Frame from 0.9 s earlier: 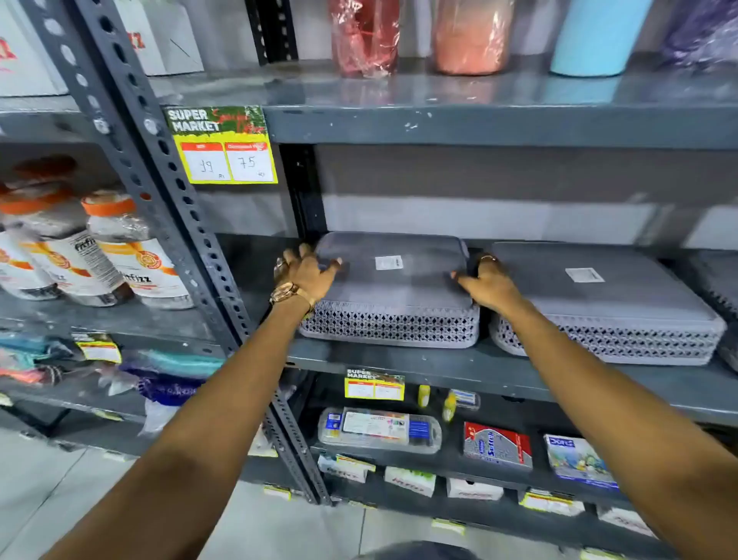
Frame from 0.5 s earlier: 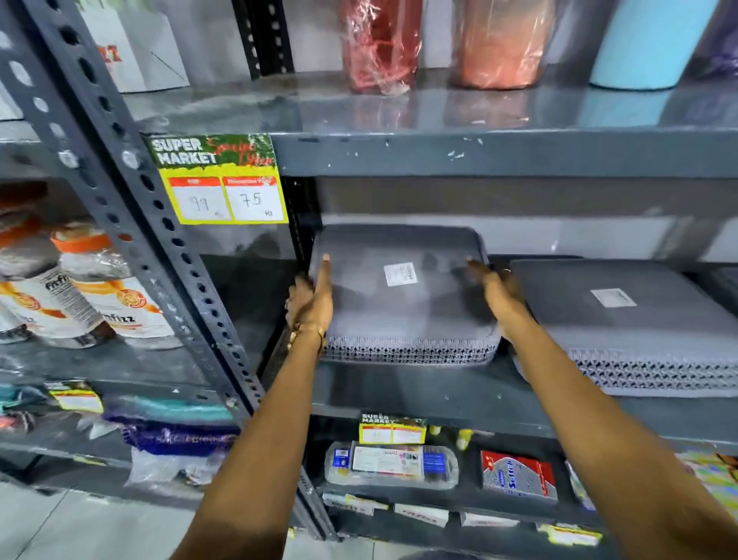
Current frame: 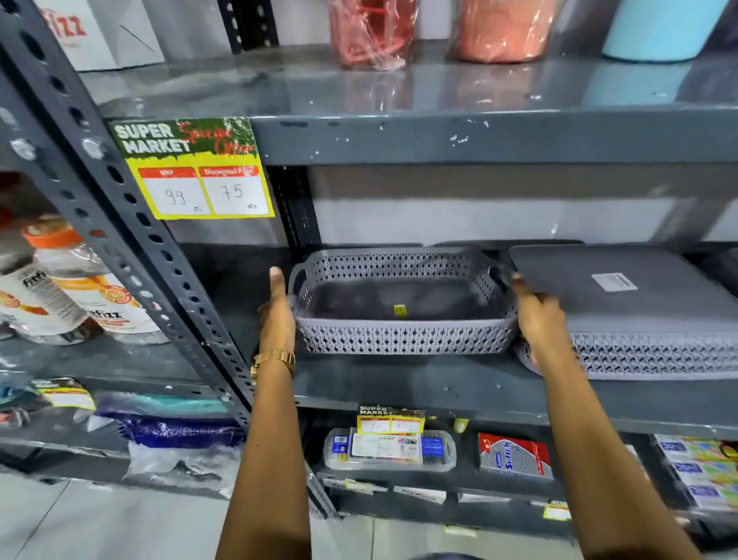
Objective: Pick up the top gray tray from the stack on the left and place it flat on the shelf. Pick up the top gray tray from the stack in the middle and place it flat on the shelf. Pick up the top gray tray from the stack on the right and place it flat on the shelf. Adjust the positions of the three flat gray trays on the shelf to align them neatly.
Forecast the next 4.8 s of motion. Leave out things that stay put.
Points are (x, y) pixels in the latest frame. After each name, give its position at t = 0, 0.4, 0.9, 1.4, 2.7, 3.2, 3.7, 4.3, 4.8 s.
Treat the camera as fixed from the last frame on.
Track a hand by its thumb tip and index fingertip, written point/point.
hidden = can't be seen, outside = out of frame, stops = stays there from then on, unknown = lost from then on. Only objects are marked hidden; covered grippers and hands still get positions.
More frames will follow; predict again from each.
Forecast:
gray perforated plastic tray: (400, 303) (397, 318) (357, 312) stops
gray perforated plastic tray: (628, 309) (628, 309) (623, 306) (686, 256) (651, 316) (651, 316) (651, 316) (655, 317) (626, 314)
gray perforated plastic tray: (726, 271) (726, 271) (726, 271) (726, 271) outside outside outside outside outside
left hand: (273, 263)/(296, 285) (339, 279)/(317, 272) (595, 286)/(542, 280) (604, 213)/(546, 233) outside outside outside (614, 341)/(564, 320) (547, 333)/(532, 335)
right hand: (522, 268)/(512, 294) (504, 303)/(502, 321) (689, 284)/(702, 285) outside outside outside outside outside outside

